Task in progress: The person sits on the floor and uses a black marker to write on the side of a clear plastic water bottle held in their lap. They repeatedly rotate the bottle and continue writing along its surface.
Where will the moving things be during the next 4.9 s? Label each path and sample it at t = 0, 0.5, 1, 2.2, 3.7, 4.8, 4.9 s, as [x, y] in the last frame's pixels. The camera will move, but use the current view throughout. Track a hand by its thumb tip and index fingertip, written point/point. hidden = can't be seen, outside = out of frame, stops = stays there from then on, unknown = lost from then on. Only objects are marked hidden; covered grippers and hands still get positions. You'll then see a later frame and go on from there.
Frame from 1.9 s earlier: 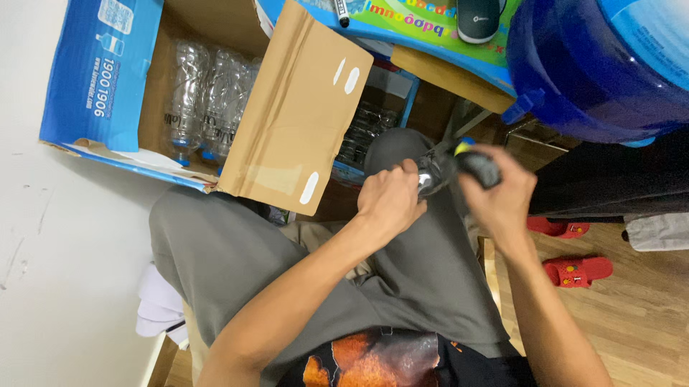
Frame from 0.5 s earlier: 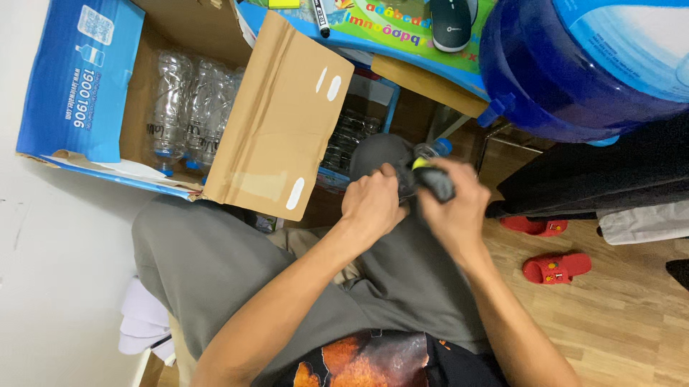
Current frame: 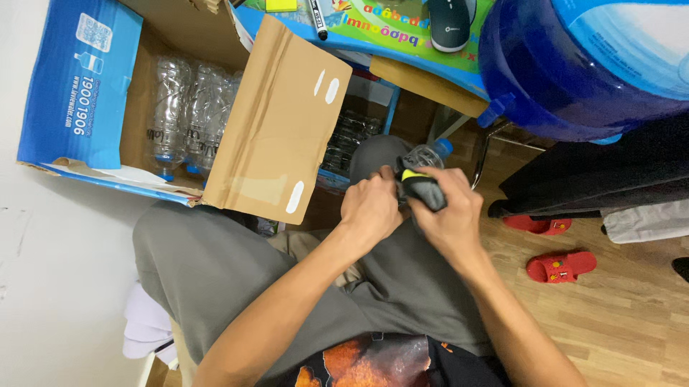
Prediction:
black and yellow marker with grey cloth: [421, 189] [437, 176] [453, 160] [453, 156] [453, 157] [420, 182] [441, 166]
right hand: [412, 200]/[417, 170] [425, 186]/[432, 160] [441, 169]/[451, 142] [441, 166]/[451, 137] [439, 169]/[448, 140] [411, 196]/[415, 165] [428, 179]/[436, 150]

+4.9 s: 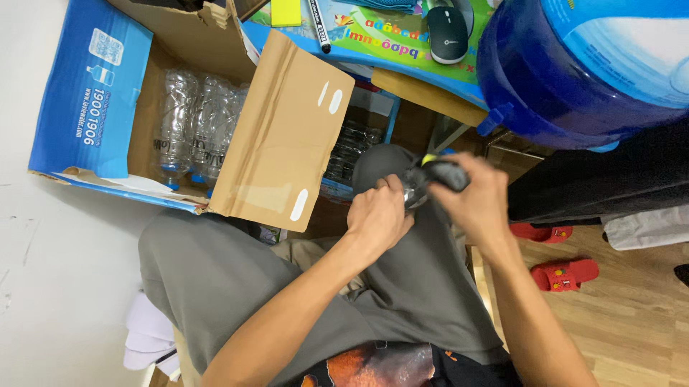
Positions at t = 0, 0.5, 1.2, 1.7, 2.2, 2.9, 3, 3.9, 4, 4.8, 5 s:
clear plastic bottle with blue cap: [416, 185] [419, 180] [421, 181] [416, 177] [412, 173] stops
black and yellow marker with grey cloth: [442, 173] [460, 163] [484, 170] [470, 174] [440, 186] [457, 166] [436, 188] [430, 192] [454, 169] [461, 168] [438, 195]
left hand: [407, 214]/[389, 187] [409, 215]/[388, 190] [421, 213]/[391, 184] [414, 209]/[389, 176] [409, 205]/[387, 178] [414, 205]/[387, 178] [410, 205]/[385, 176] [409, 208]/[384, 177] [414, 209]/[387, 177] [412, 205]/[385, 179] [408, 206]/[384, 178]
right hand: [430, 186]/[438, 158] [446, 172]/[457, 149] [463, 172]/[478, 147] [451, 180]/[462, 156] [428, 198]/[433, 168] [443, 174]/[451, 147] [426, 199]/[430, 171] [420, 202]/[425, 174] [439, 177]/[448, 152] [440, 172]/[454, 153] [422, 199]/[434, 174]

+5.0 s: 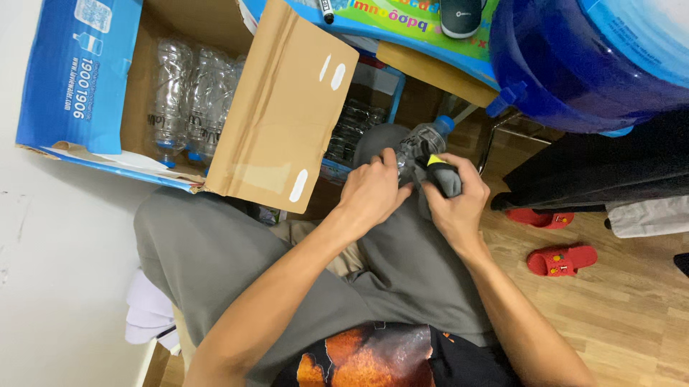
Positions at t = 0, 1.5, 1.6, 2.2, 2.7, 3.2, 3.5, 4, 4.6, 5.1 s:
black and yellow marker with grey cloth: [441, 177] [462, 146] [460, 149] [457, 142] [448, 152] [458, 164] [449, 167] [444, 167] [441, 174] [443, 167]
right hand: [424, 181]/[438, 155] [446, 154]/[459, 137] [440, 153]/[454, 139] [441, 148]/[455, 136] [434, 163]/[449, 145] [441, 170]/[447, 141] [437, 173]/[439, 144] [438, 181]/[435, 144] [434, 186]/[428, 149] [439, 177]/[432, 145]

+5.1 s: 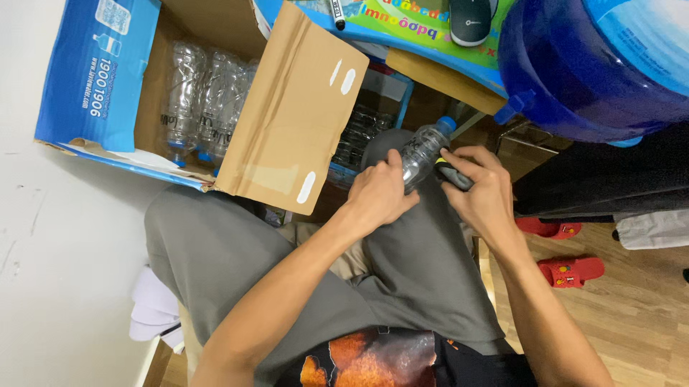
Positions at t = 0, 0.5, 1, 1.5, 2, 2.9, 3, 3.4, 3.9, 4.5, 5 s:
black and yellow marker with grey cloth: [452, 174] [451, 179] [489, 154] [476, 170] [465, 172] [460, 168] [460, 165] [452, 175] [462, 164] [449, 179] [463, 163]
right hand: [447, 184]/[441, 152] [445, 190]/[440, 159] [460, 155]/[485, 130] [450, 168]/[463, 165] [449, 162]/[455, 153] [451, 175]/[445, 150] [453, 171]/[449, 145] [446, 183]/[439, 158] [455, 169]/[451, 146] [442, 185]/[435, 161] [455, 167]/[453, 146]

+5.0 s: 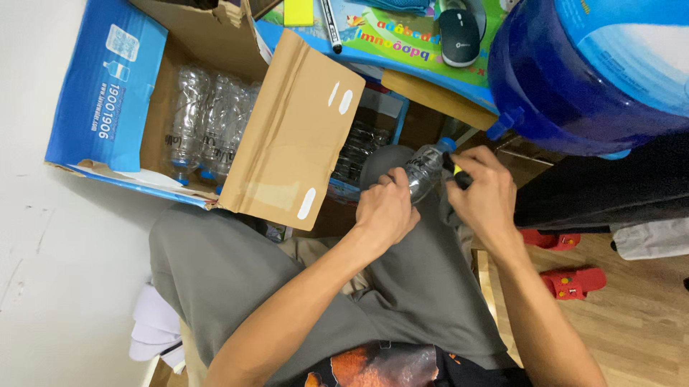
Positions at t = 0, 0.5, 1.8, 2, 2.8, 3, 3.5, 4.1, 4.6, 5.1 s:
black and yellow marker with grey cloth: [459, 176] [446, 187] [448, 189] [462, 177] [455, 189] [451, 195] [456, 183] [451, 194] [458, 179] [441, 205]
right hand: [451, 180]/[448, 160] [436, 193]/[433, 170] [440, 197]/[434, 175] [455, 181]/[452, 159] [451, 194]/[445, 172] [447, 202]/[438, 178] [452, 190]/[446, 166] [446, 203]/[438, 179] [452, 187]/[447, 163] [437, 214]/[424, 189]

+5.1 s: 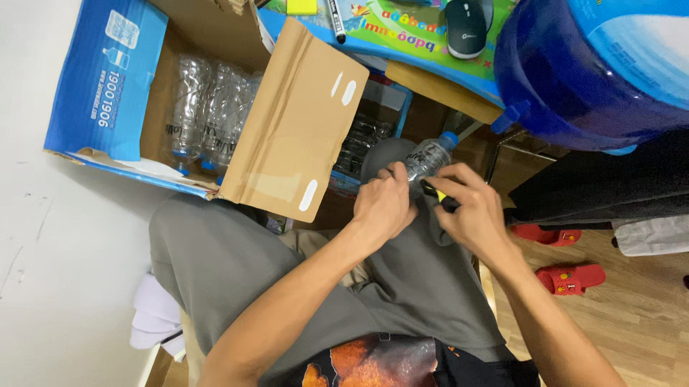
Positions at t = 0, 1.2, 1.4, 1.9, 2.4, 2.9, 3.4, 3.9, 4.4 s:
black and yellow marker with grey cloth: [442, 199] [461, 177] [466, 178] [471, 169] [459, 174] [451, 173] [447, 175] [453, 169] [452, 168]
right hand: [438, 207]/[426, 183] [451, 181]/[446, 161] [448, 179]/[452, 164] [445, 169]/[457, 162] [442, 176]/[449, 162] [438, 181]/[436, 163] [439, 186]/[438, 164] [441, 179]/[439, 159] [444, 178]/[440, 156]

